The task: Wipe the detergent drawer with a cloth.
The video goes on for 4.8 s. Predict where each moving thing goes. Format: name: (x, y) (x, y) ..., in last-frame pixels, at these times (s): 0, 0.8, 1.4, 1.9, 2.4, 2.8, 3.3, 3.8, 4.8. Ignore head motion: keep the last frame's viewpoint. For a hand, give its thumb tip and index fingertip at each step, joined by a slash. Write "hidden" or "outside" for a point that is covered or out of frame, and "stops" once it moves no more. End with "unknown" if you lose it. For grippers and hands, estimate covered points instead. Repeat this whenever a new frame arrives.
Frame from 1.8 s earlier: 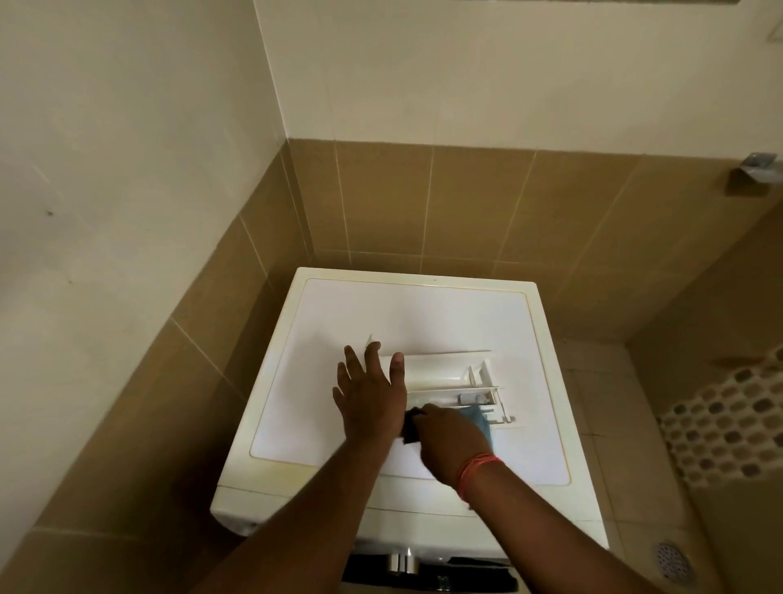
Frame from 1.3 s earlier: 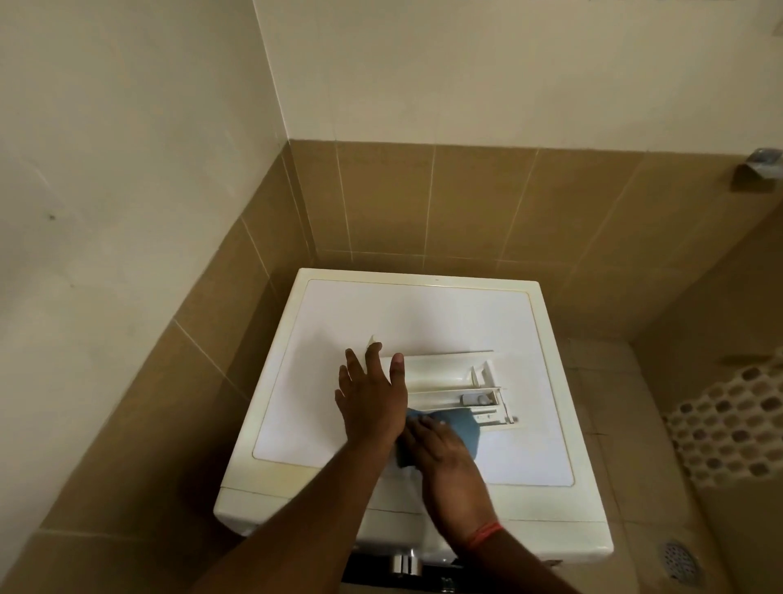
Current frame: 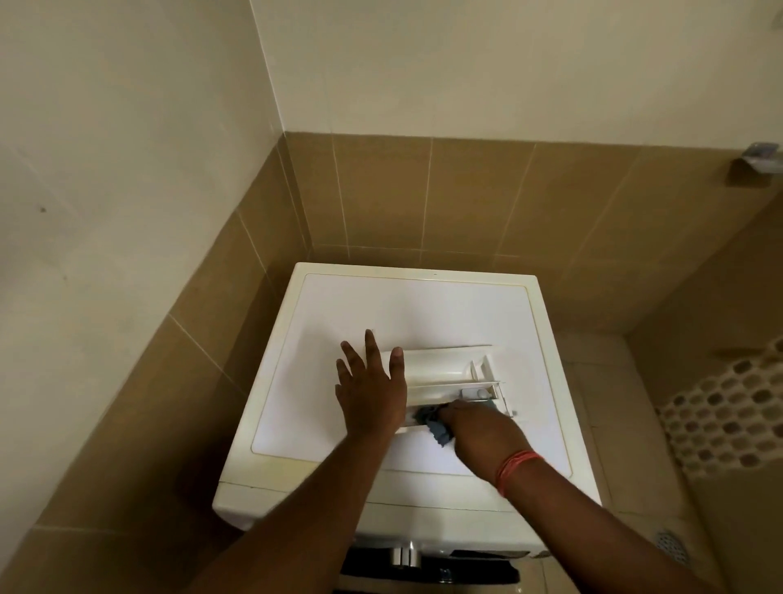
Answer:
blue cleaning cloth: (445, 420) (439, 425) (449, 409) (441, 402) (434, 410) (412, 402) (475, 406) (441, 402) (405, 413)
left hand: (398, 353)/(366, 330) (399, 353)/(369, 332) (398, 351)/(368, 331) (398, 352)/(368, 332) (399, 351)/(373, 333) (399, 352)/(373, 331) (394, 350)/(370, 334) (400, 353)/(373, 332) (384, 347)/(374, 330)
right hand: (455, 436)/(434, 434) (447, 448)/(413, 429) (411, 424)/(389, 403) (425, 418)/(402, 408) (462, 426)/(424, 401) (411, 412)/(400, 399) (480, 391)/(477, 382) (461, 414)/(442, 394) (392, 421)/(392, 415)

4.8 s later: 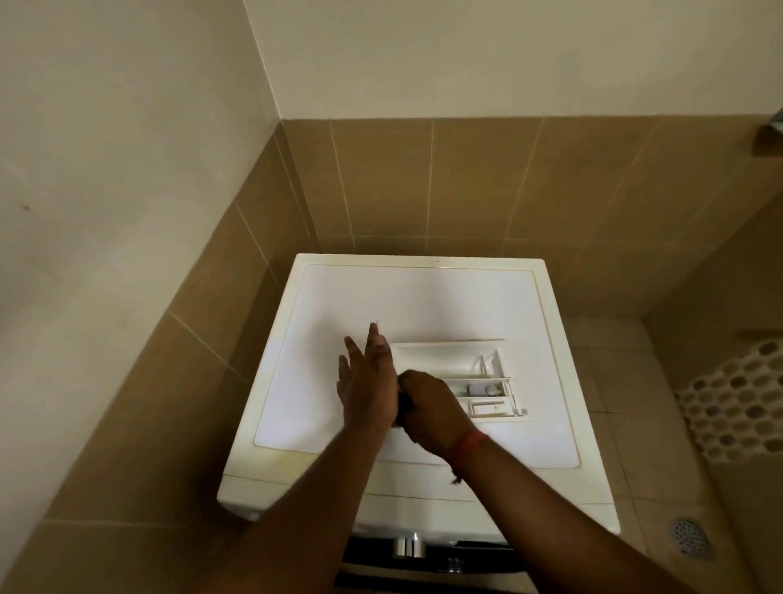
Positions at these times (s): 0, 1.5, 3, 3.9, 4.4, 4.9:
blue cleaning cloth: (404, 405) (410, 375) (439, 373) (480, 367) (416, 364) (409, 343)
left hand: (379, 338)/(371, 321) (384, 345)/(354, 333) (382, 346)/(350, 338) (381, 345)/(351, 338) (384, 342)/(356, 339) (377, 343)/(358, 339)
right hand: (390, 413)/(390, 408) (415, 389)/(409, 385) (458, 379)/(432, 371) (494, 373)/(483, 355) (429, 355)/(412, 354) (431, 362)/(410, 344)

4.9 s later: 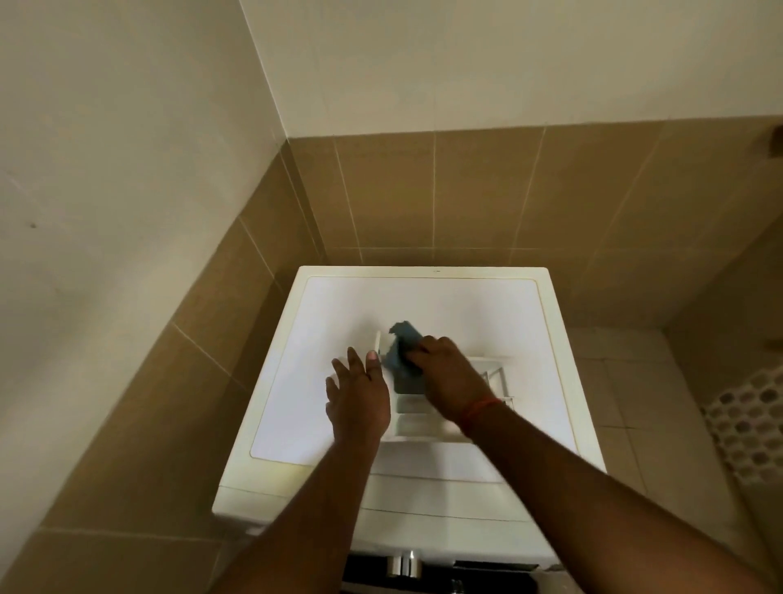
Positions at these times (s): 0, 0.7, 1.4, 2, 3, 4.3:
blue cleaning cloth: (403, 353) (475, 365) (455, 354) (404, 352) (413, 332) (508, 393)
left hand: (369, 352)/(353, 349) (372, 357)/(347, 351) (373, 355)/(349, 350) (376, 353)/(351, 348) (372, 352)/(355, 350) (345, 345)/(366, 355)
right hand: (425, 371)/(404, 354) (488, 380)/(465, 350) (480, 364)/(455, 351) (405, 377)/(389, 362) (425, 328)/(411, 329) (523, 401)/(503, 382)

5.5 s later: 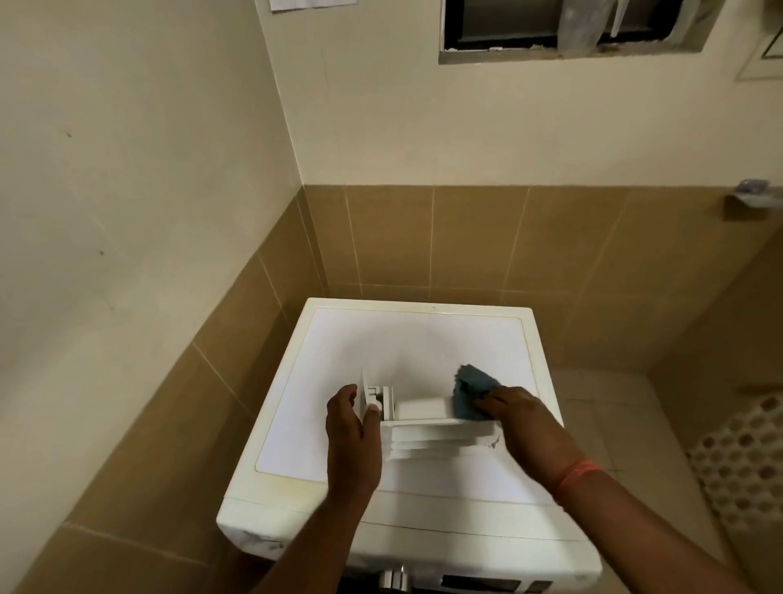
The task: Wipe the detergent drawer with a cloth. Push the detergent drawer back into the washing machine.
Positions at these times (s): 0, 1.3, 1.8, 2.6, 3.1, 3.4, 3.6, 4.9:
white plastic detergent drawer: (428, 426) (346, 435) (250, 530) outside outside outside outside outside
blue cleaning cloth: (475, 392) (537, 466) stops
left hand: (372, 404)/(357, 384) (271, 458)/(253, 433) outside/(209, 588) outside outside outside outside outside
right hand: (516, 433)/(475, 406) (378, 507)/(399, 479) outside/(313, 558) outside outside outside outside outside

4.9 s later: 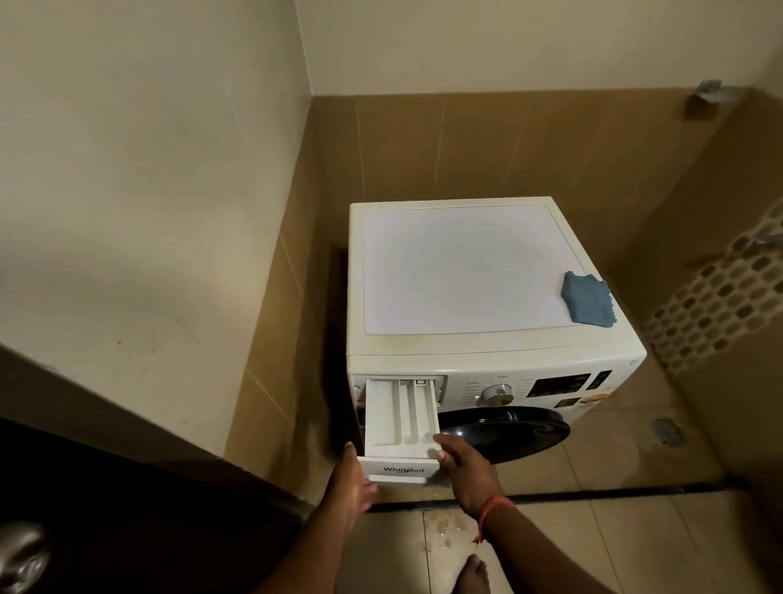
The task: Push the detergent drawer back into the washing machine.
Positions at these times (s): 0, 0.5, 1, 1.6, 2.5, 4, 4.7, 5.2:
white plastic detergent drawer: (401, 423) (400, 424) (403, 411) (399, 398) (395, 387) (407, 429) (400, 396) (401, 386)
left hand: (352, 447)/(362, 466) (349, 448)/(361, 461) (370, 409)/(364, 436) (367, 396)/(353, 343) (342, 371)/(330, 377) (376, 466)/(337, 450) (371, 396)/(358, 340) (385, 377)/(385, 322)
right hand: (441, 454)/(433, 438) (440, 455)/(429, 445) (435, 431)/(427, 420) (450, 412)/(441, 361) (427, 380)/(433, 383) (443, 475)/(477, 457) (433, 394)/(446, 333) (424, 380)/(441, 326)

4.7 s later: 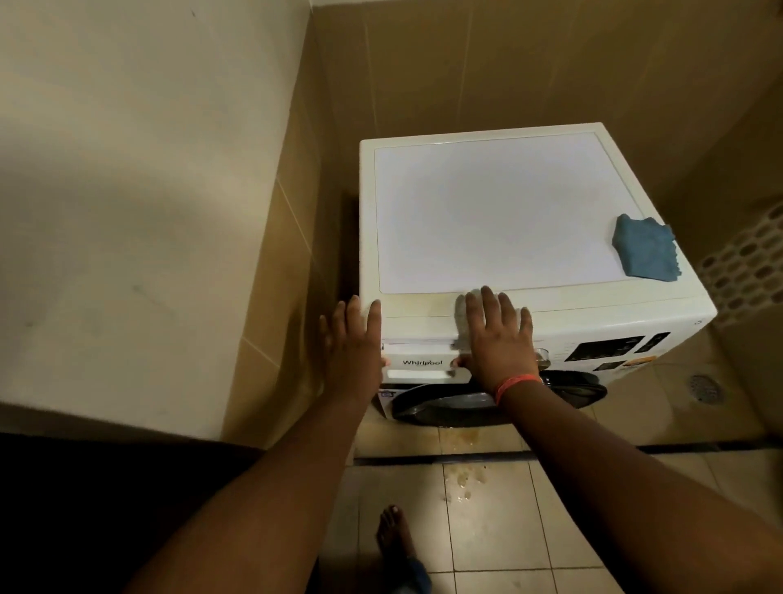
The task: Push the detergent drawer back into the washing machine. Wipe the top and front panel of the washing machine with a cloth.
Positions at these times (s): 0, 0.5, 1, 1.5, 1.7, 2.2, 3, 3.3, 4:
white plastic detergent drawer: (421, 363) (422, 351) (431, 350) stops
blue cleaning cloth: (646, 249) (646, 249) (646, 249) (645, 256) (645, 258) (692, 254) (655, 278) (665, 283) (672, 278)
left hand: (388, 362)/(372, 301) (404, 342)/(403, 280) (483, 294)/(479, 248) (595, 265)/(573, 240) (594, 270)/(574, 252) (672, 229)/(662, 233) (632, 276)/(602, 273) (643, 299)/(597, 290) (634, 282)/(580, 273)
right hand: (458, 360)/(475, 292) (448, 345)/(469, 283) (567, 305)/(595, 284) (655, 249)/(622, 229) (644, 241)/(625, 237) (683, 218)/(668, 227) (660, 282)/(625, 258) (685, 314)/(646, 289) (690, 312)/(654, 286)

